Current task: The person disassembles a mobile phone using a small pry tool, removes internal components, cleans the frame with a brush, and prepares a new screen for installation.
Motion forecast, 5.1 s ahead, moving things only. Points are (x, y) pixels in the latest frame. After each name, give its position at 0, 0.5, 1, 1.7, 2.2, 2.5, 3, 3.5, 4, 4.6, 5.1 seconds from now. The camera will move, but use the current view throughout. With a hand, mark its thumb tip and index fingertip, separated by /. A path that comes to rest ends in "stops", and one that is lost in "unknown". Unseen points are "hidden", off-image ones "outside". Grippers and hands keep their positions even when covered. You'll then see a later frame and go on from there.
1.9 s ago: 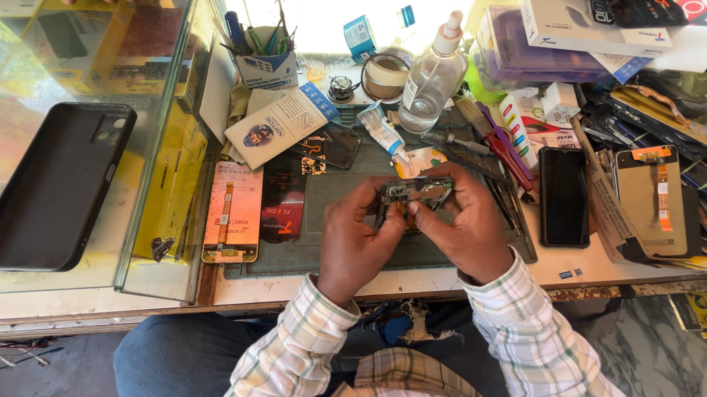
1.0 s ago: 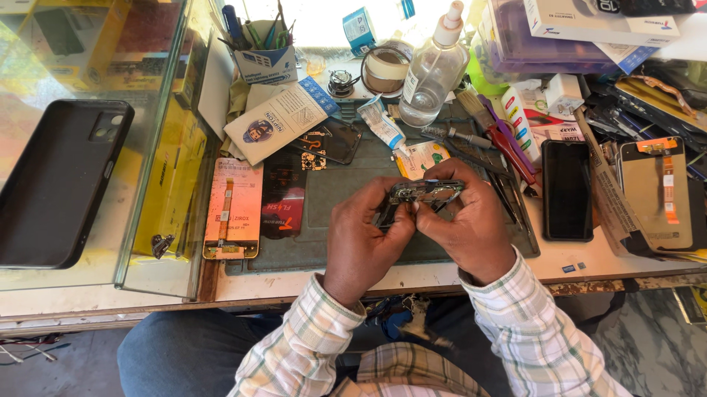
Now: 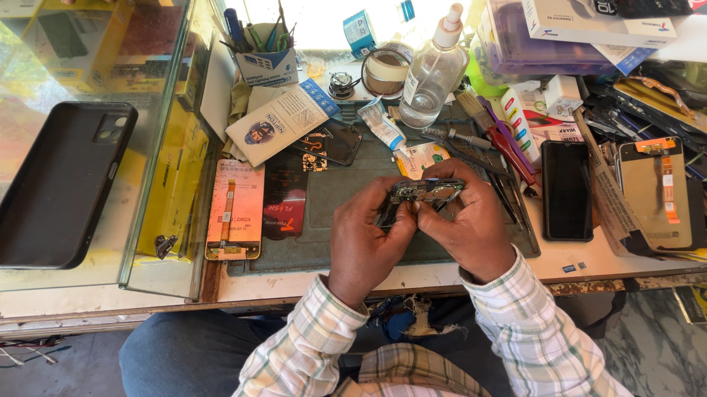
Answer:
opened phone chassis: (423, 196) (424, 197) (393, 190) (399, 182) (389, 192) (385, 196) (384, 203) (385, 204) (388, 211) (397, 234) (393, 227)
left hand: (407, 205)/(406, 185) (407, 204)/(408, 187) (377, 182)/(375, 160) (401, 203)/(387, 160) (378, 187)/(381, 174) (370, 186)/(375, 174) (366, 189)/(374, 179) (363, 187)/(373, 182) (367, 196)/(373, 191) (375, 236)/(367, 189) (377, 232)/(358, 184)
right hand: (419, 208)/(421, 182) (421, 208)/(422, 185) (417, 206)/(413, 173) (423, 214)/(413, 196) (416, 225)/(404, 209) (413, 230)/(403, 213) (414, 236)/(402, 211) (417, 238)/(406, 213) (418, 239)/(405, 222) (434, 242)/(414, 221) (417, 240)/(406, 217)

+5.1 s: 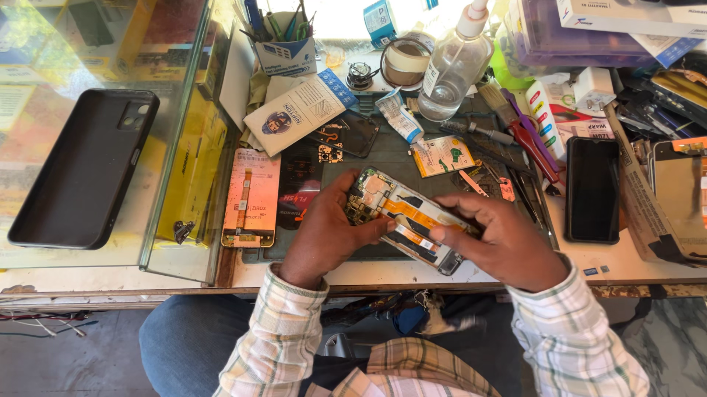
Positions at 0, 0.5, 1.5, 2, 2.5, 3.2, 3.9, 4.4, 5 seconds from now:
opened phone chassis: (409, 221) (411, 219) (384, 213) (374, 211) stops
white and yellow phone battery: (443, 156) (443, 156) (443, 156) (438, 159) (482, 132) (384, 216) (373, 214) (373, 214) (382, 215)
left hand: (393, 226)/(375, 176) (400, 230)/(381, 182) (369, 216)/(351, 176) (357, 214)/(339, 175) (356, 211)/(337, 175) (351, 213)/(337, 180) (347, 211)/(338, 179) (348, 210)/(339, 179) (356, 211)/(343, 181)
right hand: (434, 235)/(423, 211) (409, 234)/(428, 217) (443, 174)/(448, 160) (455, 177)/(442, 152) (486, 165)/(490, 129) (391, 248)/(388, 213) (379, 247)/(372, 213) (369, 236)/(364, 206) (425, 223)/(420, 178)

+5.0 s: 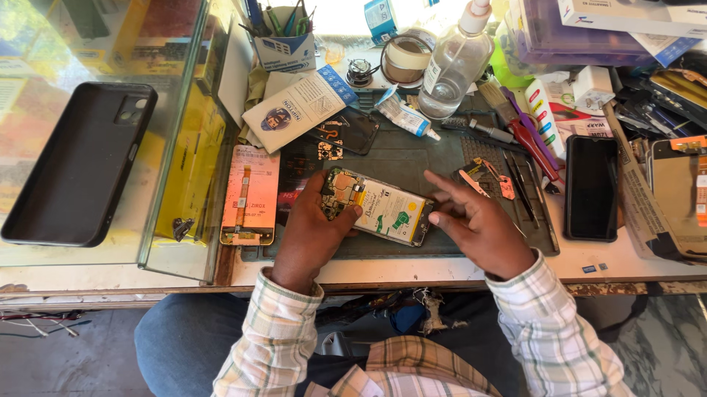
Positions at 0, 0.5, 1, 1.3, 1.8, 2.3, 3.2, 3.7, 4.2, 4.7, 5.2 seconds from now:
opened phone chassis: (377, 207) (381, 209) (389, 215) (388, 215) (390, 213) (396, 207) (398, 210) (396, 215) (391, 214) (383, 209) (383, 210)
white and yellow phone battery: (390, 213) (393, 215) (398, 221) (398, 221) (401, 218) (408, 219) (408, 223) (408, 228) (403, 226) (389, 220) (389, 221)
left hand: (360, 209)/(346, 179) (363, 212)/(342, 172) (368, 214)/(354, 174) (369, 213)/(352, 174) (373, 211)/(355, 172) (392, 211)/(383, 190) (392, 213)/(389, 192) (396, 218)/(391, 192) (387, 210)/(384, 190) (371, 188)/(381, 171) (372, 186)/(385, 173)
right hand: (429, 221)/(424, 176) (424, 218)/(420, 202) (426, 222)/(421, 209) (426, 222)/(419, 209) (432, 213)/(420, 206) (437, 219)/(428, 214) (407, 191)/(396, 174) (402, 190)/(405, 181) (429, 226)/(425, 207) (419, 249)/(418, 234) (414, 250)/(415, 239)

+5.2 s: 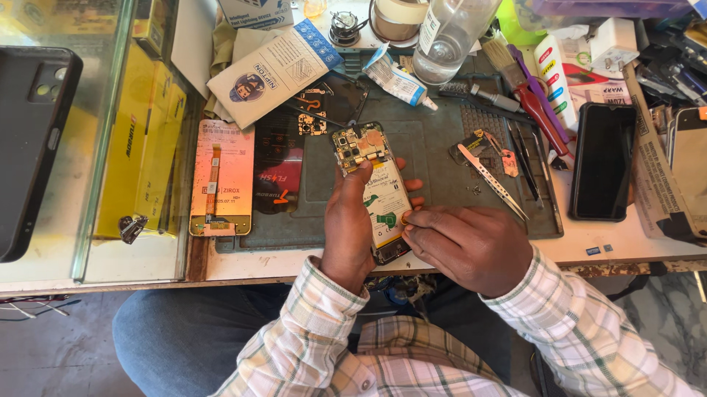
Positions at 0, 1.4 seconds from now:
left hand: (362, 165)/(378, 147) (374, 167)/(393, 153)
right hand: (411, 242)/(413, 229) (421, 229)/(432, 220)

